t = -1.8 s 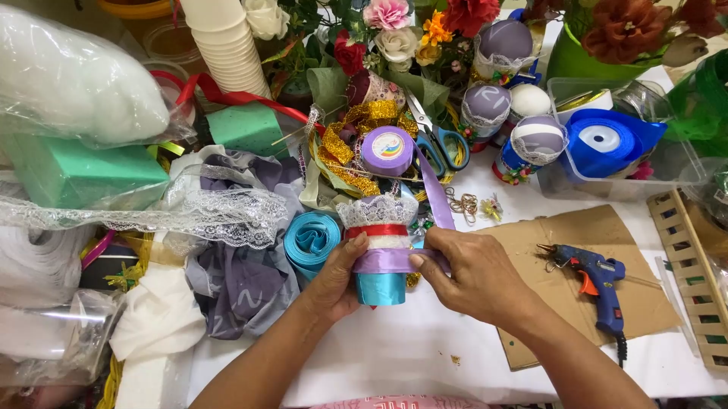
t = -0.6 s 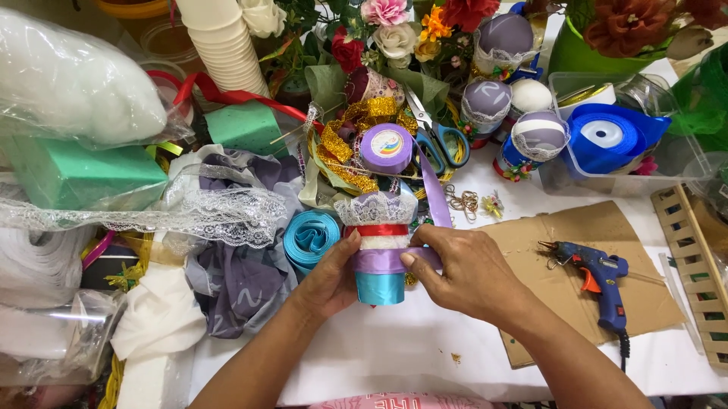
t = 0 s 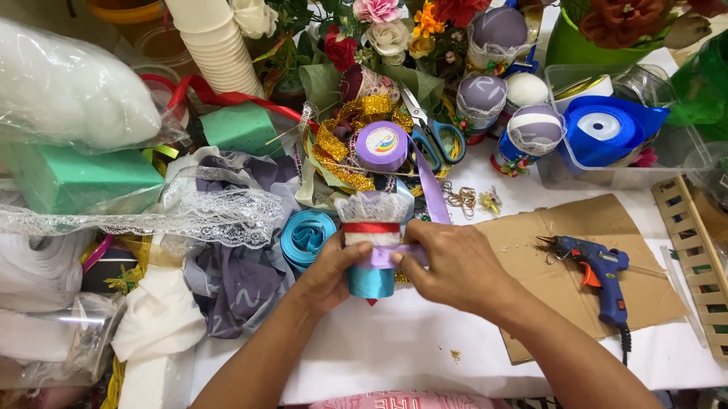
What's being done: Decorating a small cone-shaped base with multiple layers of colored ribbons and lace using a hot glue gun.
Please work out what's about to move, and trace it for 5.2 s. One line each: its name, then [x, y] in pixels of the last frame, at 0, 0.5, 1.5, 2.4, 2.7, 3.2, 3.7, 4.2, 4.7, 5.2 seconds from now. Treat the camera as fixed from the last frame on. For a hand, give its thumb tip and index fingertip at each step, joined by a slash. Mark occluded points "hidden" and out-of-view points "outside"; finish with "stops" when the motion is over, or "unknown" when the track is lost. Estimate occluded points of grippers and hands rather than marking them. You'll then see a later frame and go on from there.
ribbon and lace decorated cone cup: [371, 243] [365, 238] [362, 242] [364, 237] [368, 236] [354, 216] [344, 219] [344, 215] [364, 218] [370, 220]
purple satin ribbon: [435, 204] [433, 201] [423, 200] [424, 198] [428, 198] [439, 194] [432, 218] [418, 229] stops
blue hot glue gun: [598, 267] [598, 267] [598, 267] [598, 267] [598, 267] [598, 267] [598, 267] [597, 263] [610, 252] [495, 281]
left hand: [375, 239]/[379, 217] [358, 231]/[374, 220] [347, 234]/[377, 219] [382, 256]/[366, 202] [379, 252]/[367, 201] [364, 247]/[357, 204] [358, 248]/[352, 207] [340, 240]/[337, 191] [357, 244]/[357, 199] [370, 242]/[373, 204]
right hand: [404, 257]/[412, 249] [410, 249]/[418, 252] [396, 257]/[396, 241] [387, 253]/[396, 241] [389, 253]/[396, 242] [413, 262]/[416, 265] [391, 311]/[391, 270] [608, 314]/[624, 313] [609, 287]/[623, 271] [486, 303]/[488, 281]

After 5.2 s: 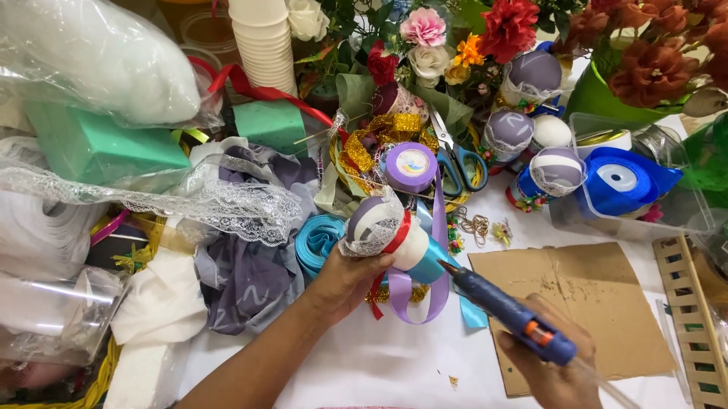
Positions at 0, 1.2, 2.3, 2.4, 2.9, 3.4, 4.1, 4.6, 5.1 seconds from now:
ribbon and lace decorated cone cup: [395, 236] [392, 234] [390, 234] [389, 232] [389, 231] [383, 229] [383, 236] [379, 237] [388, 249]
purple satin ribbon: [439, 256] [435, 238] [436, 252] [438, 252] [444, 251] [442, 243] [456, 233] [462, 229] [462, 215]
blue hot glue gun: [514, 315] [469, 314] [562, 297] [608, 291] [630, 312] stops
left hand: [394, 258]/[397, 220] [390, 256]/[394, 221] [385, 256]/[389, 223] [385, 253]/[387, 219] [390, 256]/[385, 217] [390, 252]/[385, 218] [401, 263]/[370, 212] [401, 259]/[370, 213] [399, 261]/[394, 225]
right hand: [497, 334]/[501, 312] [467, 328]/[478, 320] [544, 322]/[544, 313] [600, 312]/[602, 308] [646, 323]/[669, 336] [391, 309]/[422, 282] [413, 296]/[424, 286] [427, 280]/[430, 279] [437, 263]/[454, 269]

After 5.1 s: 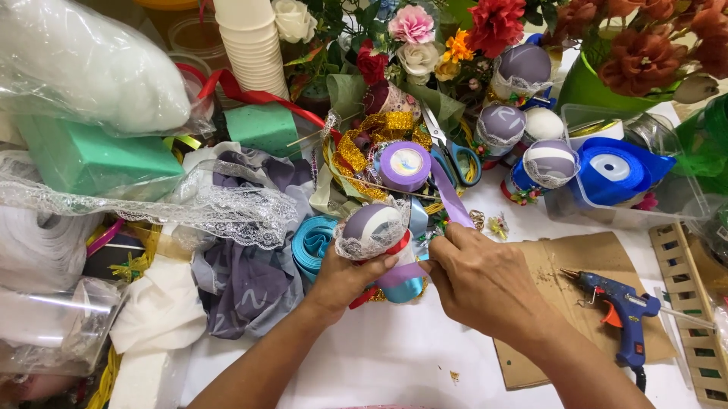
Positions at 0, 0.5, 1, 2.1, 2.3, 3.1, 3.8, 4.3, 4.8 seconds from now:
ribbon and lace decorated cone cup: [383, 247] [386, 252] [386, 262] [385, 256] [387, 244] [381, 243] [370, 228] [367, 224] [378, 226]
purple satin ribbon: [455, 210] [454, 208] [452, 208] [444, 207] [443, 207] [440, 207] [455, 222] [454, 230] [442, 241]
left hand: [395, 259]/[389, 223] [401, 255]/[389, 221] [389, 249]/[386, 223] [386, 269]/[394, 224] [380, 253]/[385, 214] [407, 271]/[387, 215] [374, 252]/[372, 209] [373, 256]/[374, 213] [366, 253]/[374, 214]
right hand: [432, 259]/[449, 264] [427, 250]/[437, 259] [422, 260]/[434, 262] [417, 260]/[419, 250] [414, 252]/[422, 250] [404, 257]/[415, 248] [421, 287]/[428, 290] [409, 302]/[405, 284] [618, 343]/[635, 344]

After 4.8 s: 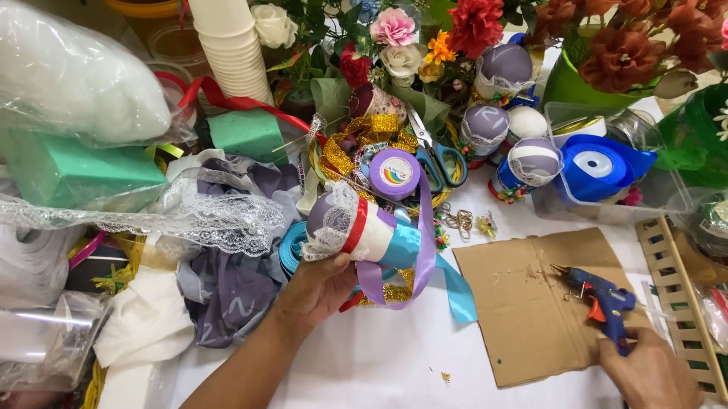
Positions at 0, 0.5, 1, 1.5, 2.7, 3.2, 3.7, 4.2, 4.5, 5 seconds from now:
ribbon and lace decorated cone cup: [362, 228] [365, 229] [370, 231] [367, 230] [367, 232] [370, 242] [370, 243] [363, 233] [364, 234] [361, 229]
blue hot glue gun: [603, 298] [609, 294] [560, 297] [432, 308] [444, 296] [485, 289] [476, 286] [557, 281] [600, 288] [596, 302]
left hand: [350, 256]/[358, 217] [357, 252]/[362, 212] [365, 253]/[373, 221] [364, 254]/[373, 225] [365, 256]/[372, 225] [368, 272]/[378, 230] [364, 273]/[376, 228] [355, 260]/[368, 221] [356, 260]/[368, 217] [359, 256]/[359, 216]
right hand: [605, 336]/[622, 337] [604, 323]/[624, 317] [546, 330]/[550, 313] [437, 321]/[443, 302] [442, 310]/[456, 301] [477, 302]/[487, 301] [471, 299]/[487, 307] [541, 304]/[545, 300] [600, 300]/[601, 325] [518, 303]/[509, 283]

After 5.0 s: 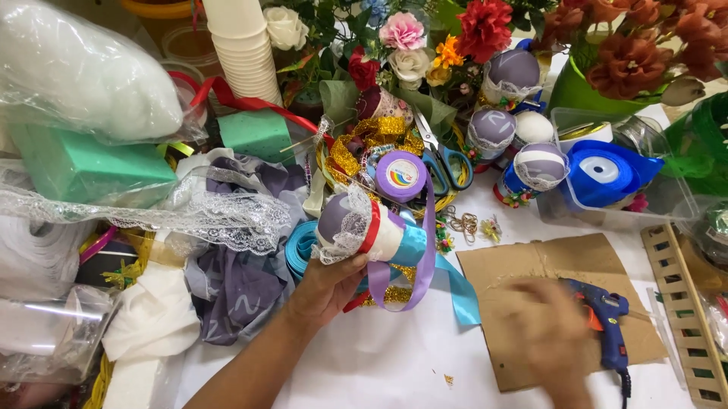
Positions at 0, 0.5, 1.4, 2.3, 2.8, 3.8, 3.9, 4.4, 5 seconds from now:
ribbon and lace decorated cone cup: [369, 229] [358, 230] [368, 247] [368, 255] [371, 259] [363, 257] [361, 257] [366, 246] [363, 243]
purple satin ribbon: [429, 243] [430, 245] [451, 213] [451, 208] [456, 201] [436, 212] [433, 212] [433, 206] [434, 206]
left hand: [367, 257]/[367, 216] [371, 259]/[360, 211] [382, 263]/[381, 226] [376, 253]/[363, 216] [359, 237]/[358, 222] [344, 233]/[361, 228] [341, 232]/[363, 226] [341, 226]/[362, 214] [367, 259]/[367, 217]
right hand: [524, 306]/[515, 287] [387, 319]/[394, 295] [431, 269]/[443, 271] [424, 265]/[421, 270] [419, 257]/[415, 256] [398, 259]/[402, 264] [391, 262]/[395, 263] [390, 253]/[395, 247] [394, 255]/[395, 249]

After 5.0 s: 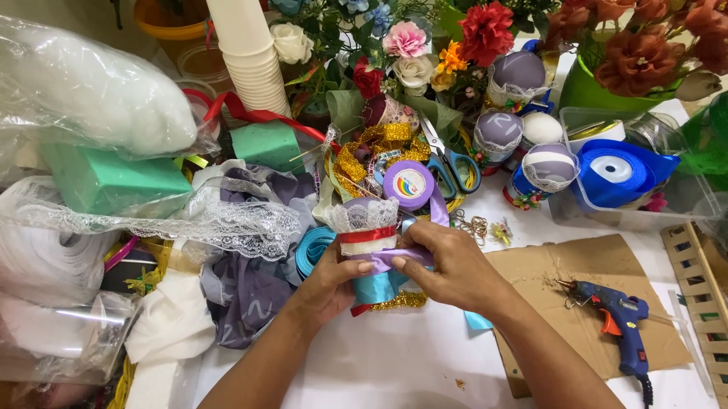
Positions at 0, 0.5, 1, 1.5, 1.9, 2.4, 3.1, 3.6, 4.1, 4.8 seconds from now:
purple satin ribbon: [438, 209] [441, 213] [438, 214] [417, 254] [422, 243] [411, 233] [421, 243] stops
blue-handled scissors: [444, 157] [444, 157] [444, 157] [444, 157] [437, 150] [506, 213] [434, 302] [428, 299] stops
left hand: [374, 263]/[374, 222] [372, 267]/[374, 222] [373, 262]/[369, 221] [380, 269]/[370, 226] [371, 257]/[365, 220] [366, 255]/[362, 212] [377, 264]/[373, 223] [377, 262]/[372, 222] stops
right hand: [400, 259]/[401, 252] [394, 260]/[406, 259] [396, 267]/[398, 266] [416, 236]/[416, 231] [443, 181]/[448, 159] [530, 255]/[541, 223] [435, 341]/[457, 317] [425, 326]/[454, 317] [426, 322]/[460, 323] [428, 325]/[465, 331]

